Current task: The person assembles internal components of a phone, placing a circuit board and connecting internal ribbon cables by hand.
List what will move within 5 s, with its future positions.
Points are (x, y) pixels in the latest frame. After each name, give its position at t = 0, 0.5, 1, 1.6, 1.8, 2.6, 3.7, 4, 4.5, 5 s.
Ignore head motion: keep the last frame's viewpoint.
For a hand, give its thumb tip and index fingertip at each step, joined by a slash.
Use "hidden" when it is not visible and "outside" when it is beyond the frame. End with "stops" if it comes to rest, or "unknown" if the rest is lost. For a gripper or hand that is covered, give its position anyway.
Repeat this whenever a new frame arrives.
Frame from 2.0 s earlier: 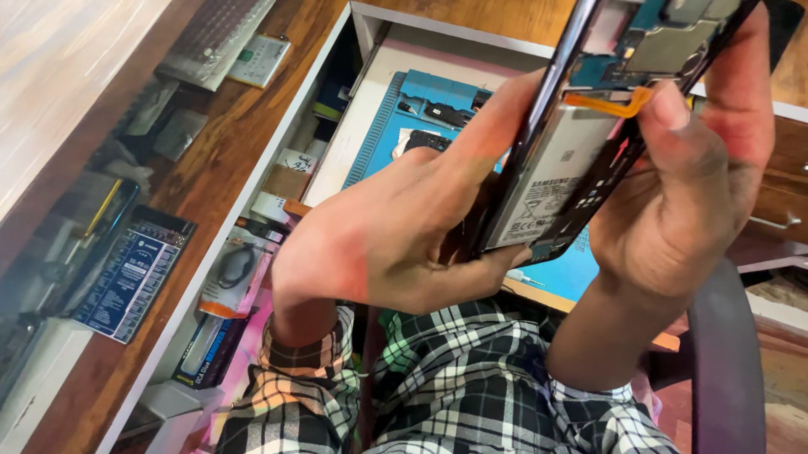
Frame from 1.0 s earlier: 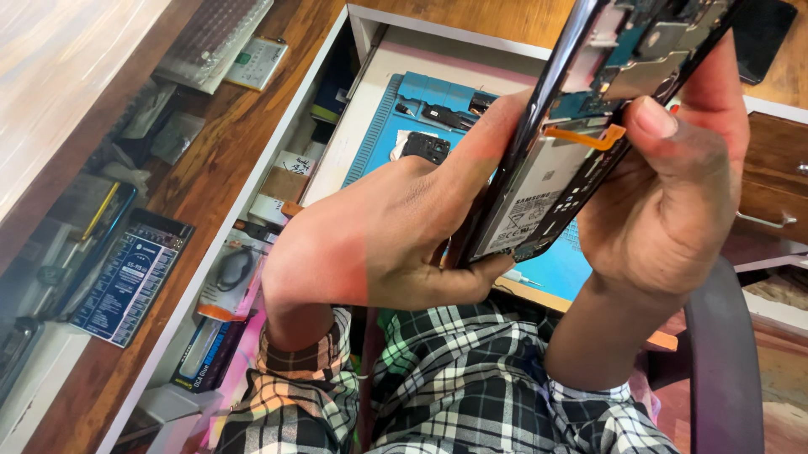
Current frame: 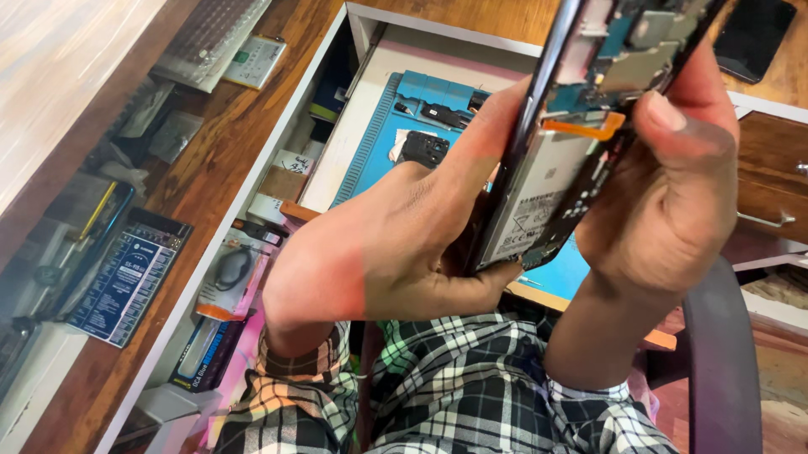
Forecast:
opened Samsung phone with exposed battery and circuit board: (586, 129) (588, 138) (591, 124) (568, 140) (567, 145) (570, 121) (564, 118) (564, 122) (562, 126) (575, 122)
left hand: (511, 265)/(523, 63) (510, 275)/(516, 79) (506, 273)/(510, 70) (535, 257)/(516, 60) (525, 262)/(506, 72) (553, 143)/(532, 31) (537, 90)/(541, 35) (534, 97)/(538, 35) (537, 116)/(532, 39) (546, 105)/(533, 51)
right hand: (659, 118)/(629, 68) (649, 121)/(627, 77) (667, 109)/(627, 46) (629, 117)/(606, 67) (618, 122)/(608, 77) (640, 98)/(625, 54) (629, 98)/(622, 47) (623, 113)/(622, 50) (598, 109)/(625, 44) (605, 112)/(645, 23)

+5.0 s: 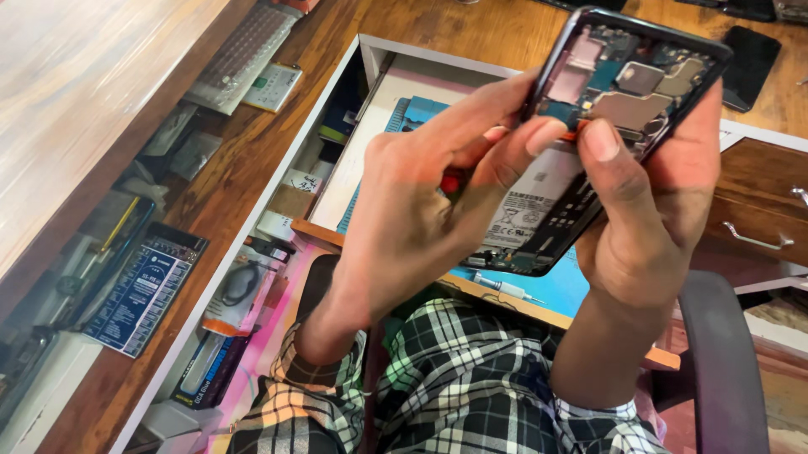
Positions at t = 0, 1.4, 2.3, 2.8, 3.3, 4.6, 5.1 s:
opened Samsung phone with exposed battery and circuit board: (574, 146) (571, 154) (577, 147) (569, 150) (595, 153) (583, 130) (569, 127)
left hand: (548, 132)/(536, 83) (545, 149)/(538, 80) (551, 150)/(537, 75) (552, 140)/(542, 68) (563, 186)/(554, 89) (526, 135)/(531, 105) (521, 147)/(537, 110)
right hand: (603, 138)/(637, 58) (602, 140)/(625, 72) (598, 125)/(620, 75) (594, 131)/(609, 68) (611, 141)/(628, 105) (597, 119)/(635, 54) (579, 125)/(624, 52)

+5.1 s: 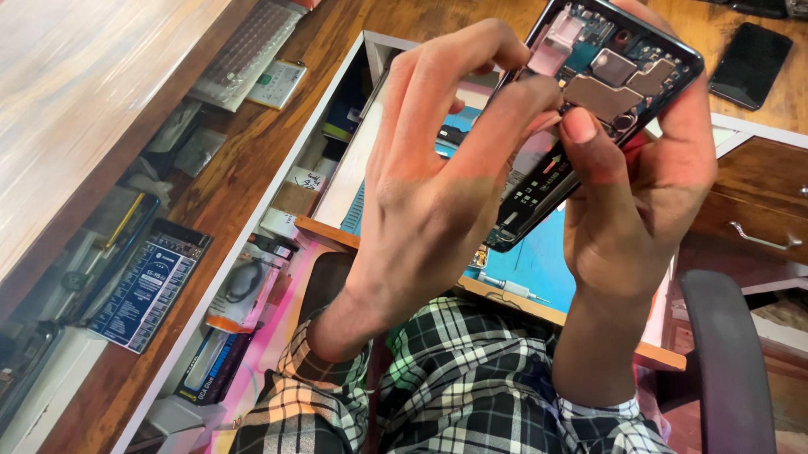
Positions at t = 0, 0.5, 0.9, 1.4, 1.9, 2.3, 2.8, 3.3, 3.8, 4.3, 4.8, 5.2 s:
opened Samsung phone with exposed battery and circuit board: (571, 122) (571, 122) (569, 126) (571, 126) (580, 139) (591, 140) (600, 136) (589, 139) stops
left hand: (522, 142)/(538, 104) (530, 126)/(532, 107) (533, 127)/(525, 107) (552, 121)/(522, 23) (534, 131)/(533, 59) (554, 138)/(550, 59) (557, 156)/(562, 77) (558, 145)/(554, 67) (558, 145)/(548, 69) (538, 148)/(541, 72) (552, 153)/(551, 71) (553, 153)/(552, 72)
right hand: (580, 119)/(626, 45) (577, 118)/(633, 43) (585, 120)/(638, 41) (591, 122)/(642, 36) (586, 123)/(643, 44) (590, 122)/(651, 47) (603, 125)/(661, 61) (603, 122)/(657, 37) (590, 129)/(661, 31) (596, 134)/(659, 42) (590, 125)/(665, 46) (596, 127)/(659, 54)

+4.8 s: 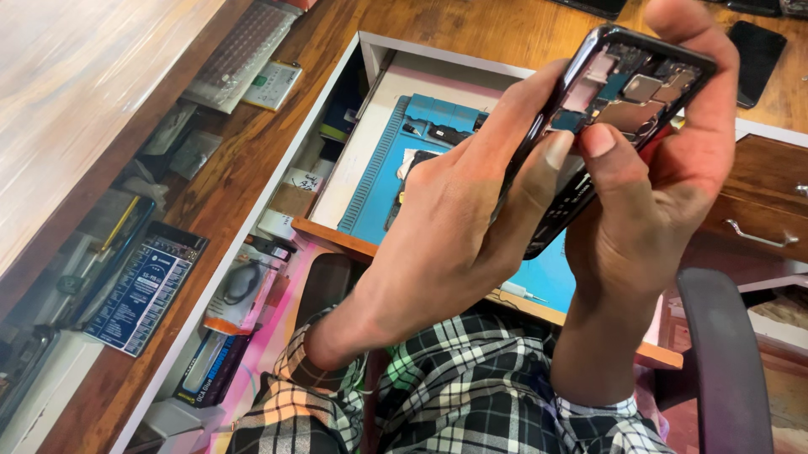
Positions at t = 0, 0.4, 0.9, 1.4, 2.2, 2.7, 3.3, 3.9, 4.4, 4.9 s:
opened Samsung phone with exposed battery and circuit board: (587, 144) (588, 144) (599, 152) (586, 147) (600, 150) (577, 142) (565, 145) (537, 165) (564, 139) (487, 93)
left hand: (550, 155)/(549, 72) (551, 155)/(550, 74) (570, 165)/(568, 93) (551, 152)/(539, 60) (569, 167)/(564, 82) (541, 117)/(509, 21) (540, 140)/(492, 16) (547, 142)/(496, 18) (540, 168)/(491, 36) (471, 109)/(374, 5)
right hand: (588, 126)/(662, 47) (594, 129)/(656, 55) (594, 137)/(665, 73) (612, 140)/(666, 26) (604, 144)/(670, 67) (655, 140)/(662, 21) (608, 131)/(637, 31) (585, 163)/(613, 22) (606, 141)/(632, 20) (529, 211)/(567, 57)

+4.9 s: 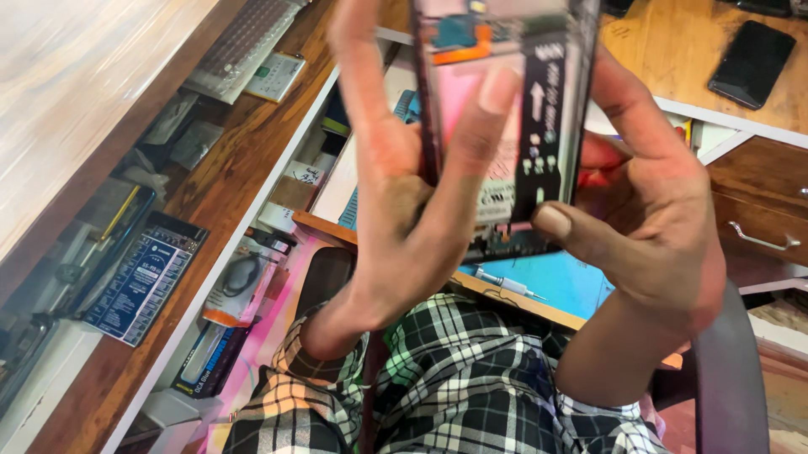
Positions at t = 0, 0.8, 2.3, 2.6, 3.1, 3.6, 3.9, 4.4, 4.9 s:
opened Samsung phone with exposed battery and circuit board: (502, 88) (356, 138) (522, 307) (522, 307) (520, 317) (530, 333) (521, 345) (523, 350) (516, 334)
left hand: (488, 104)/outside (395, 121)/(397, 80) (602, 359)/(578, 351) (568, 357)/(576, 370) (583, 266)/(558, 359) (618, 332)/(582, 371) (616, 354)/(566, 343) (616, 387)/(521, 283) (604, 326)/(487, 303)
right hand: (540, 209)/(584, 54) (507, 138)/(532, 123) (547, 217)/(548, 182) (541, 212)/(542, 178) (540, 231)/(545, 191) (599, 265)/(550, 207) (534, 216)/(537, 209) (533, 221)/(540, 205) (531, 219)/(548, 177)

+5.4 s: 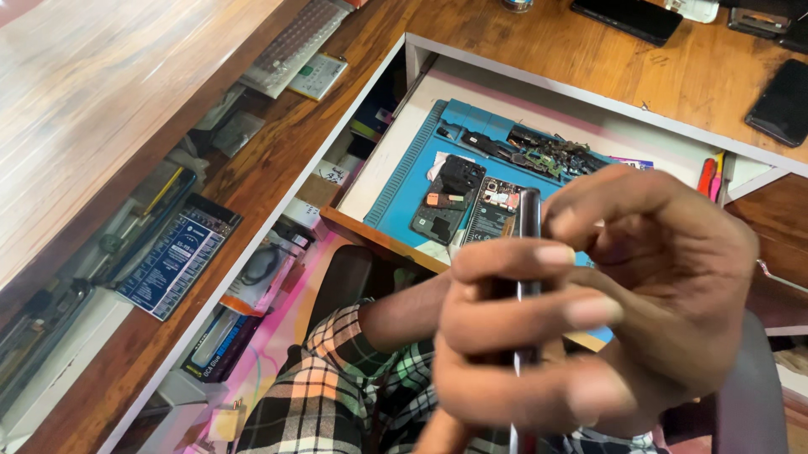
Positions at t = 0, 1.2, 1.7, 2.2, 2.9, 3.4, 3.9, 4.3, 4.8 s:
opened Samsung phone with exposed battery and circuit board: (525, 347) (470, 322) (470, 320) (465, 296) (470, 293) (478, 280) (482, 281) (471, 306) (454, 296)
left hand: (578, 223)/(469, 310) (505, 345)/(409, 272) (504, 304)/(448, 212) (480, 275)/(487, 173) (478, 264)/(527, 188) (530, 261)/(520, 205) (539, 251)/(461, 228) (545, 269)/(450, 263) (519, 288)/(427, 278)
right hand: (561, 263)/(580, 226) (549, 225)/(562, 185) (548, 220)/(560, 176) (545, 210)/(570, 158) (541, 208)/(554, 155) (537, 200)/(554, 145) (542, 204)/(554, 166) (547, 215)/(563, 174) (539, 217)/(552, 181)

